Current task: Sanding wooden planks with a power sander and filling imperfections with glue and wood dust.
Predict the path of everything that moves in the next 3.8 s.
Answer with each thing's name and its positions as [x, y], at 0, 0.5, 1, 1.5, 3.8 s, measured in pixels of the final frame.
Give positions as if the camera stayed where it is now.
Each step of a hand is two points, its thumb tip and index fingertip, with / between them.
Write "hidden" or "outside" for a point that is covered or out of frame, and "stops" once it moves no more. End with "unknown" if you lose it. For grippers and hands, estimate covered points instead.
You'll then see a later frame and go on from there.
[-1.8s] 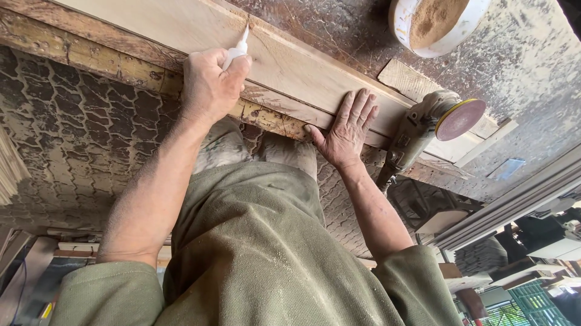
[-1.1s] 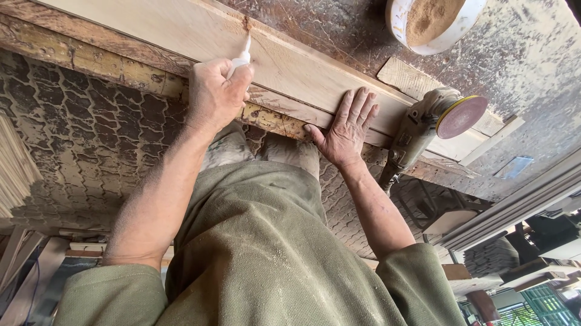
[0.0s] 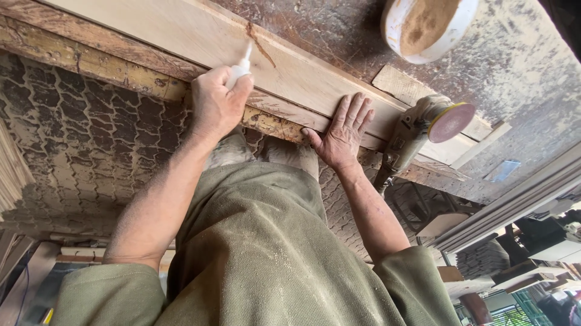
small white glue bottle: [240, 72] [291, 117] [484, 77] [485, 60] [485, 60]
folded blue sandpaper: [504, 170] [504, 170] [492, 168] [515, 202] [305, 55]
left hand: [246, 75]/[238, 95] [296, 124]/[295, 112] [488, 79]/[494, 79] [523, 113]/[544, 104] unknown
right hand: [302, 133]/[347, 97] [368, 190]/[368, 189] [488, 173]/[507, 180] [517, 212]/[515, 211] [303, 62]/[316, 58]

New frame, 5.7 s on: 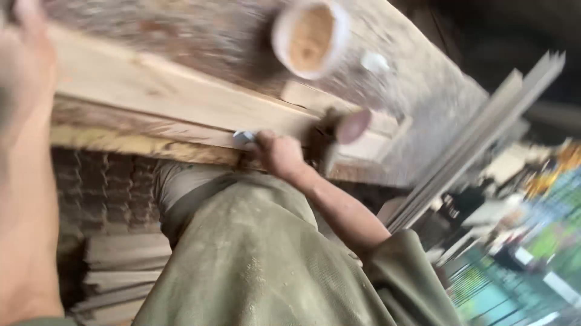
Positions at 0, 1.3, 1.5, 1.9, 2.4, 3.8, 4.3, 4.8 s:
small white glue bottle: [374, 62] [160, 125] [142, 117] [140, 107] [111, 91] [117, 94] [122, 100] [102, 160]
folded blue sandpaper: [244, 138] [244, 86] [249, 85] [250, 86] [251, 86] [252, 87] [251, 87] [248, 84]
left hand: [22, 1]/[30, 14] [165, 126]/[162, 124] [144, 121]/[139, 114] [140, 111]/[138, 103] [111, 86]/[101, 99] [119, 93]/[101, 109] [123, 96]/[111, 115] [118, 172]/[94, 152]
right hand: [254, 145]/[258, 143] [248, 94]/[254, 94] [248, 92]/[255, 92] [244, 91]/[250, 86] [243, 90]/[250, 85] [243, 89]/[251, 86] [244, 90]/[252, 87] [243, 95]/[249, 92]

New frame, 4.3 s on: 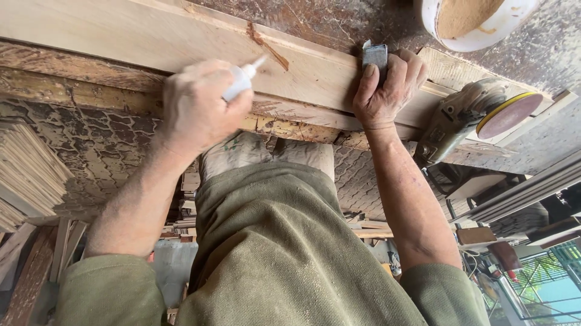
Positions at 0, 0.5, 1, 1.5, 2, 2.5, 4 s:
small white glue bottle: [239, 81] [228, 156] [308, 187] [262, 191] [226, 135] [216, 140] [191, 140]
folded blue sandpaper: [375, 57] [371, 53] [362, 135] [382, 128] stops
left hand: [239, 76]/[229, 99] [241, 165]/[224, 150] [322, 190]/[309, 181] [272, 192]/[260, 184] [238, 135]/[228, 130] [226, 142]/[214, 130] [202, 146]/[198, 141]
right hand: [372, 66]/[380, 60] [370, 73]/[375, 67] [369, 151]/[378, 146] outside [323, 80]/[327, 86] [228, 113]/[253, 54] [231, 123]/[257, 65]

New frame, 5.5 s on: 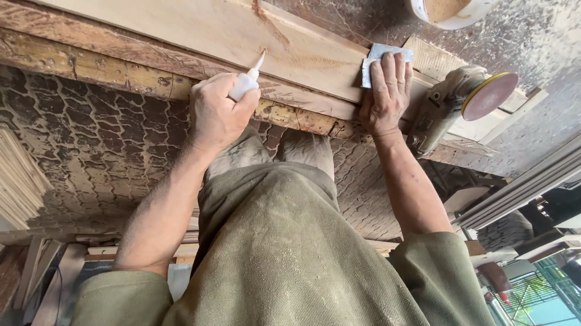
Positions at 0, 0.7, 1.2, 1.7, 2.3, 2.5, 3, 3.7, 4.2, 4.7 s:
small white glue bottle: [245, 84] [129, 29] [178, 52] [241, 88] [177, 143] [220, 143] [406, 197] [501, 219] [534, 157] [533, 169]
folded blue sandpaper: [384, 62] [390, 62] [385, 63] [382, 64] [176, 28] [289, 67] [445, 188] [560, 153] stops
left hand: [252, 84]/[236, 104] [148, 33]/[142, 60] [186, 55]/[174, 81] [247, 89]/[233, 107] [172, 148]/[171, 131] [211, 139]/[209, 124] [382, 188]/[391, 167] [486, 216]/[480, 212] [382, 217]/[375, 212] [312, 239]/[320, 244]
right hand: [366, 81]/[373, 60] [373, 84]/[376, 58] [370, 84]/[376, 58] [365, 84]/[373, 59] [186, 70]/[168, 33] [294, 102]/[287, 72] [452, 210]/[467, 202] [477, 215]/[483, 192] [523, 141]/[544, 145] [468, 186]/[483, 176]

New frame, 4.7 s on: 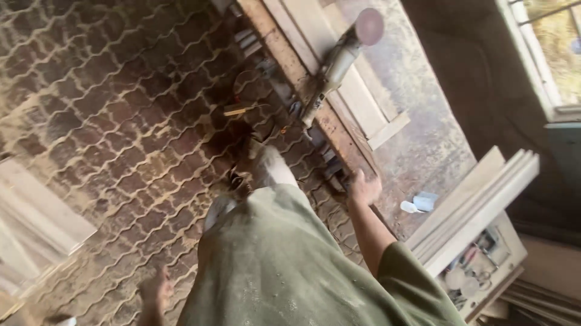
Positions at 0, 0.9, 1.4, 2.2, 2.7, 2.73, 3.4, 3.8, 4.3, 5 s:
power disc sander: [338, 65] [339, 70] [332, 8] outside outside outside [321, 82] [326, 58] outside outside
left hand: [161, 259]/[166, 279] [142, 104]/[129, 109] outside outside outside outside [290, 81]/[286, 77] [313, 58]/[298, 63] outside outside
right hand: [360, 173]/[372, 175] [325, 65]/[332, 69] [280, 10]/[285, 14] outside outside outside [315, 72]/[311, 69] [318, 59]/[314, 51] outside outside

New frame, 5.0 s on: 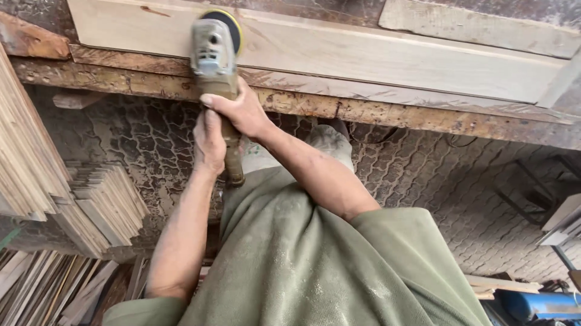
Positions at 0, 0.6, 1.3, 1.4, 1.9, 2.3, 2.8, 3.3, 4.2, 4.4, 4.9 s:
power disc sander: [217, 81] [209, 83] [134, 71] [92, 66] [231, 87] [412, 105] [514, 126] [273, 89] [319, 105] [428, 117] [468, 127]
left hand: [209, 112]/[224, 106] [201, 116]/[216, 111] [129, 98]/[150, 97] [82, 91]/[118, 93] [229, 116]/[230, 113] [411, 125]/[380, 118] [525, 144]/[479, 133] [264, 120]/[262, 119] [318, 132]/[299, 122] [411, 144]/[402, 131] [464, 148]/[430, 135]
right hand: [198, 100]/[212, 83] [183, 102]/[201, 84] [115, 92]/[121, 78] [77, 90]/[81, 75] [215, 105]/[224, 89] [406, 112]/[404, 99] [505, 128]/[495, 113] [262, 109]/[262, 97] [309, 122]/[313, 101] [424, 123]/[420, 105] [457, 136]/[444, 134]

